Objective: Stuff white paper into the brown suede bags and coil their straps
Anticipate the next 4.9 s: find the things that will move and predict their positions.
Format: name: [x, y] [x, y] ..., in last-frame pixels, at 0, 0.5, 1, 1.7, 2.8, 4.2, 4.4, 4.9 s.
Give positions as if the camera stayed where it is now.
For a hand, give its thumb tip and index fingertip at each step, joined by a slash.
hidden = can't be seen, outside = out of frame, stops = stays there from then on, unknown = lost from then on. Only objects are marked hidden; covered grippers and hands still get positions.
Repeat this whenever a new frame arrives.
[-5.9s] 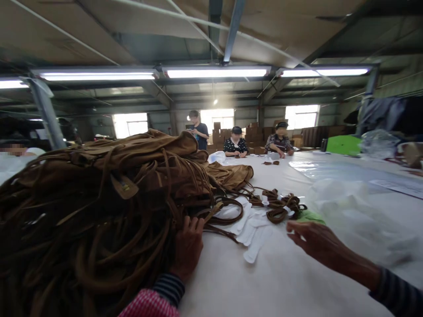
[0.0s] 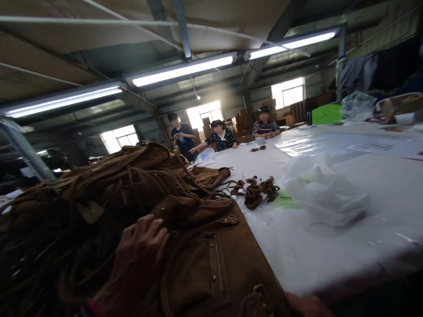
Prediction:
brown suede bag: [202, 264] [193, 248] [203, 249] [195, 246] [204, 252] [204, 260] [202, 259] [201, 273]
left hand: [165, 235]/[169, 233] [240, 205]/[231, 202] [230, 201]/[229, 195] [216, 182]/[220, 187] unknown

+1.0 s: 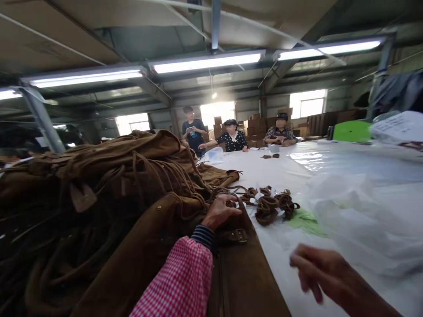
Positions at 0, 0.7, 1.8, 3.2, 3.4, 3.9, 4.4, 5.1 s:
brown suede bag: [202, 264] [194, 259] [205, 272] [202, 279] [203, 283] [199, 303] [197, 291] [196, 290]
left hand: [240, 212]/[239, 203] [229, 186]/[231, 192] unknown
right hand: [288, 263]/[295, 286] [237, 206]/[233, 203] [247, 200]/[246, 201] [272, 248]/[270, 244] outside outside [263, 264]/[257, 244] [261, 247]/[255, 248]

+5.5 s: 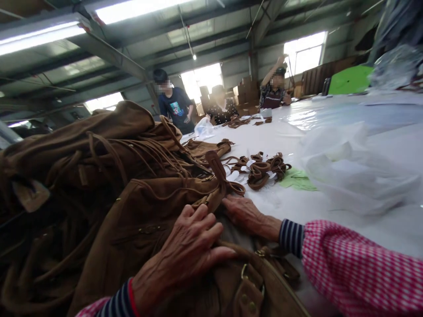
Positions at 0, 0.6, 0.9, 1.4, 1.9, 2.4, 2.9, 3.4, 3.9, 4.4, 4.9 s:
brown suede bag: [182, 255] [182, 229] [177, 225] [171, 234] [183, 261] [182, 252] [182, 264] [180, 257] [185, 261] [179, 261] [182, 235]
small green paper slip: hidden hidden hidden hidden hidden [288, 176] [229, 208] hidden hidden hidden hidden
left hand: [234, 254]/[216, 241] [214, 228]/[220, 229] [208, 228]/[221, 227] [211, 232]/[221, 231] [214, 219]/[218, 222] [225, 226]/[223, 228] [220, 223]/[225, 227] [217, 214]/[218, 223] [221, 227]/[209, 231] [225, 244]/[216, 240] [206, 216]/[213, 211]
right hand: [227, 208]/[223, 207] [221, 204]/[219, 203] [228, 214]/[224, 213] [289, 187]/[285, 191] [289, 183]/[287, 189] [284, 174]/[283, 178] [232, 208]/[231, 211] [217, 214]/[220, 215] [216, 215]/[219, 215] [237, 237]/[236, 238] [219, 204]/[217, 204]

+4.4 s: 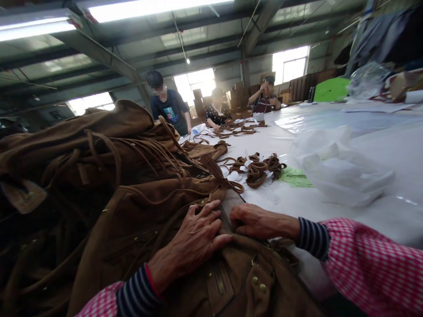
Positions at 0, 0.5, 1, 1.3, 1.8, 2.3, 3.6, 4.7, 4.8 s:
brown suede bag: [185, 260] [185, 234] [182, 230] [181, 236] [185, 250] [195, 254] [185, 240] [182, 230] [182, 232]
left hand: [231, 239]/[221, 237] [210, 215]/[217, 209] [213, 202]/[218, 202] [215, 201]/[217, 201] [211, 199]/[213, 202] [211, 197]/[212, 202] [214, 203]/[218, 198] [220, 204]/[223, 203] [220, 204]/[223, 204]
right hand: [241, 233]/[240, 234] [221, 202]/[218, 203] [219, 204]/[217, 204] [261, 176]/[258, 174] [284, 173]/[284, 177] [226, 213]/[227, 215] [224, 211]/[223, 210] [222, 206]/[223, 205] [221, 207]/[222, 206]

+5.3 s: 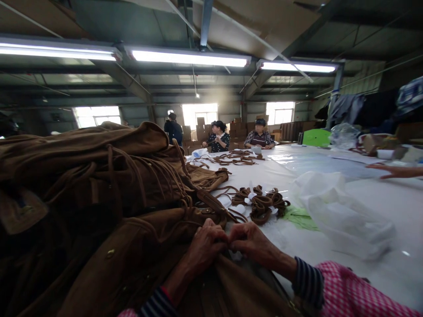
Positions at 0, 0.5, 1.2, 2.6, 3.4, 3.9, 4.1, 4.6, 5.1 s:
brown suede bag: [178, 273] [177, 255] [172, 276] [185, 297] [190, 300] stops
coiled brown strap: hidden hidden [259, 210] [265, 262] stops
left hand: [228, 246]/[230, 250] [231, 242]/[231, 246] [231, 243]/[233, 245] [231, 240]/[232, 240] [232, 241]/[232, 241] [232, 241]/[233, 241] [232, 242]/[233, 243] [233, 244]/[233, 249] [233, 243]/[235, 249]
right hand: [232, 248]/[231, 247] [261, 222]/[259, 222] [253, 196]/[252, 192] [277, 226]/[268, 224] [262, 225]/[265, 228] [269, 238]/[259, 237] [265, 228]/[262, 229] [259, 230]/[256, 219] [256, 234]/[256, 224]

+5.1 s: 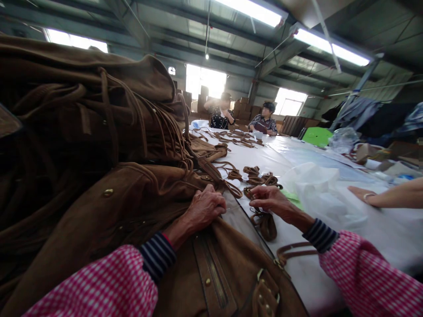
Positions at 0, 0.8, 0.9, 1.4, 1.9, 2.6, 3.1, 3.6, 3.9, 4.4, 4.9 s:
brown suede bag: [178, 247] [179, 246] [180, 245] [181, 250] [184, 253] [179, 253] [185, 244] [189, 242] [189, 239] [190, 238] [190, 235]
left hand: [225, 209]/[225, 214] [226, 209]/[228, 213] [227, 207]/[228, 211] [227, 205]/[228, 206] [229, 206]/[229, 210] [228, 207]/[229, 211] [234, 200]/[238, 206] [234, 202]/[238, 208] [234, 200]/[237, 205] [232, 203]/[235, 211] [226, 208]/[241, 211]
right hand: [249, 204]/[249, 197] [247, 207]/[246, 213] [246, 206]/[242, 211] [232, 201]/[231, 199] [228, 202]/[229, 205] [228, 202]/[228, 206] [238, 196]/[236, 202] [237, 197]/[236, 202] [236, 193]/[236, 199] [232, 197]/[234, 202] [262, 196]/[256, 198]

